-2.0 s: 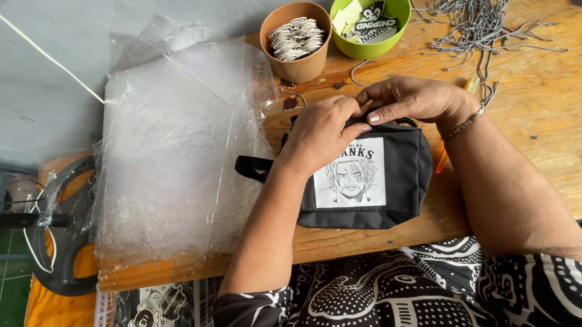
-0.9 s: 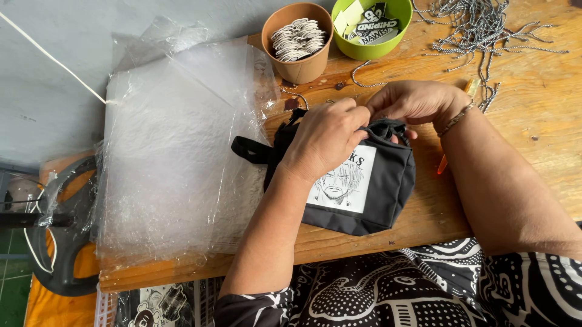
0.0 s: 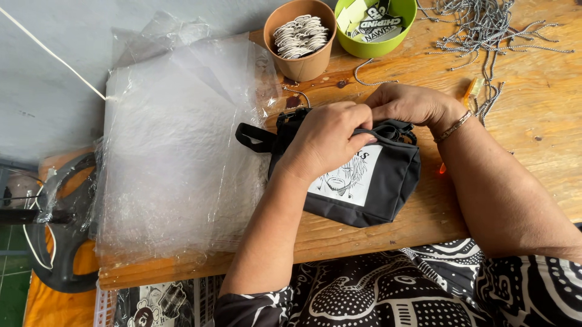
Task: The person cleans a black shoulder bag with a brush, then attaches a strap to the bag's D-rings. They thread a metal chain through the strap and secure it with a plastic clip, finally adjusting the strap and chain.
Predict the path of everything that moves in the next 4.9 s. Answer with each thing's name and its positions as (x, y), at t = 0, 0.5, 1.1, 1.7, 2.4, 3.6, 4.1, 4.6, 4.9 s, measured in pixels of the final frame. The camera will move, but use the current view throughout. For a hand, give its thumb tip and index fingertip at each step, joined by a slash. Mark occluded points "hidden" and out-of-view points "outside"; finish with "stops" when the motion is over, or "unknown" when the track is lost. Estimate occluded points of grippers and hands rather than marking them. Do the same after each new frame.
black pouch bag with white Shanks patch: (346, 170) (353, 189) (359, 181) (364, 195) (361, 185) (353, 170) stops
left hand: (371, 138)/(366, 129) (372, 145)/(365, 147) (368, 137)/(353, 146) (371, 148)/(362, 157) (372, 166)/(349, 161) (356, 142)/(338, 140) (358, 147)/(337, 131) (364, 146)/(345, 125) (363, 146)/(346, 127)
right hand: (359, 126)/(366, 132) (366, 146)/(364, 143) (357, 129)/(355, 129) (367, 148)/(363, 146) (370, 128)/(362, 129) (360, 143)/(358, 119) (361, 145)/(354, 130) (363, 145)/(360, 132) (362, 144)/(360, 127)

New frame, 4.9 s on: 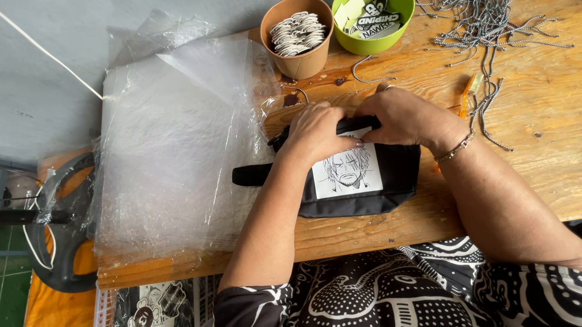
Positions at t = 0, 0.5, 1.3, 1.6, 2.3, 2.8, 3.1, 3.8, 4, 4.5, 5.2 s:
black pouch bag with white Shanks patch: (350, 166) (351, 167) (348, 155) (346, 155) (347, 159) (349, 161) (349, 162) (349, 161) (350, 161) stops
left hand: (362, 144)/(344, 124) (362, 144)/(350, 127) (365, 138)/(347, 119) (362, 140)/(346, 113) (367, 144)/(354, 114) (366, 146)/(354, 119) (367, 147)/(354, 118) (367, 144)/(353, 117) (365, 144)/(353, 121) (367, 145)/(352, 121) (367, 142)/(345, 127)
right hand: (360, 142)/(358, 124) (366, 139)/(360, 127) (364, 129)/(365, 107) (363, 130)/(359, 107) (362, 135)/(362, 111) (367, 134)/(365, 119) (368, 137)/(363, 122) (362, 135)/(360, 119) (364, 118)/(359, 109) (370, 108)/(366, 103) (363, 135)/(367, 129)

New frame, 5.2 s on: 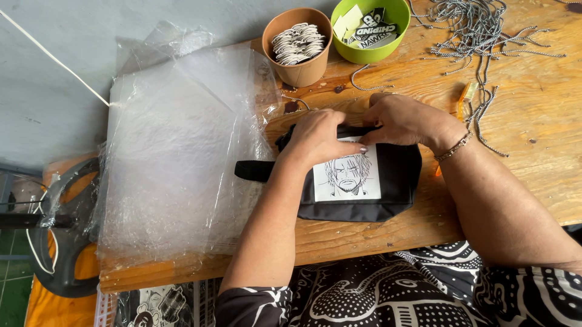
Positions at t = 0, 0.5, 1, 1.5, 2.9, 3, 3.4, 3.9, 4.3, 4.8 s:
black pouch bag with white Shanks patch: (351, 171) (356, 173) (361, 168) (363, 167) (364, 170) (364, 170) (364, 169) (362, 166) (361, 165) (363, 170)
left hand: (366, 148)/(344, 133) (349, 147)/(331, 133) (341, 144)/(321, 128) (343, 138)/(341, 128) (337, 135)/(329, 129) (339, 135)/(328, 130) (335, 127)/(324, 126) (342, 120)/(335, 120) (325, 114)/(323, 109) (312, 133)/(317, 121)
right hand: (363, 141)/(367, 135) (360, 145)/(360, 134) (367, 138)/(367, 128) (368, 139)/(368, 126) (359, 144)/(373, 131) (358, 142)/(371, 132) (356, 142)/(373, 132) (357, 140)/(363, 124) (356, 140)/(361, 126) (358, 144)/(360, 129)

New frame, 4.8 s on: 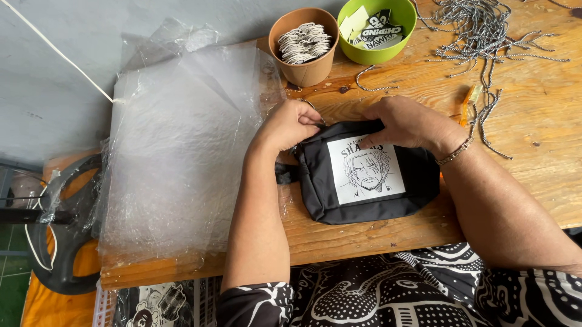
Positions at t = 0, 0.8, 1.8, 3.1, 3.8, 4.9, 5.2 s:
black pouch bag with white Shanks patch: (366, 171) (364, 175) (363, 173) (362, 158) (365, 147) (366, 156) (364, 157)
left hand: (316, 133)/(321, 121) (342, 123)/(339, 127) (344, 144)/(335, 139) (340, 120)/(327, 116) (337, 104)/(323, 109) (364, 127)/(354, 89) (365, 130)/(357, 93)
right hand: (361, 144)/(364, 130) (356, 152)/(358, 134) (351, 152)/(358, 133) (352, 136)/(366, 122) (359, 122)/(362, 98) (376, 115)/(372, 110) (373, 112)/(371, 101)

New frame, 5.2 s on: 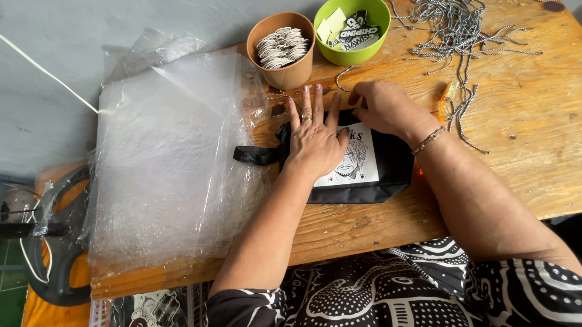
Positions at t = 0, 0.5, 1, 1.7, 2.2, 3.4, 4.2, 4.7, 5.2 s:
black pouch bag with white Shanks patch: (348, 156) (348, 158) (349, 159) (351, 164) (349, 163) (345, 132) (340, 139) stops
left hand: (347, 130)/(338, 94) (347, 131)/(336, 100) (347, 132)/(334, 104) (345, 137)/(331, 111) (347, 123)/(330, 121) (317, 106)/(304, 101) (322, 184)/(328, 171) (327, 184)/(326, 166) (330, 155)/(316, 105)
right hand: (355, 112)/(353, 101) (346, 114)/(351, 112) (348, 109)/(351, 117) (355, 123)/(368, 112) (350, 116)/(353, 110) (366, 96)/(372, 87) (345, 142)/(340, 121) (328, 157)/(332, 119) (346, 120)/(364, 84)

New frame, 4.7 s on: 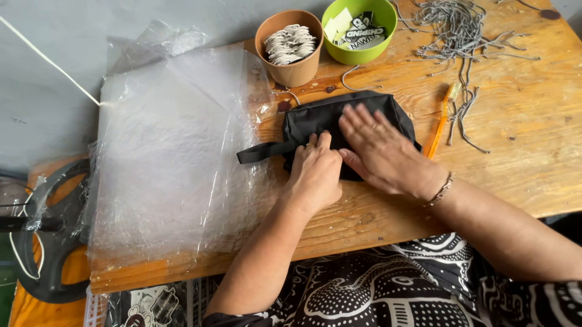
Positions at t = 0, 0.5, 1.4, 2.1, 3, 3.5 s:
left hand: (332, 182)/(330, 164) (337, 153)/(324, 103) (352, 148)/(336, 114) (349, 149)/(330, 117) (357, 149)/(334, 125) (374, 193)/(332, 123)
right hand: (335, 155)/(339, 118) (351, 119)/(370, 86) (313, 132)/(332, 100) (354, 146)/(371, 109) (365, 180)/(353, 147) (354, 132)/(346, 111)

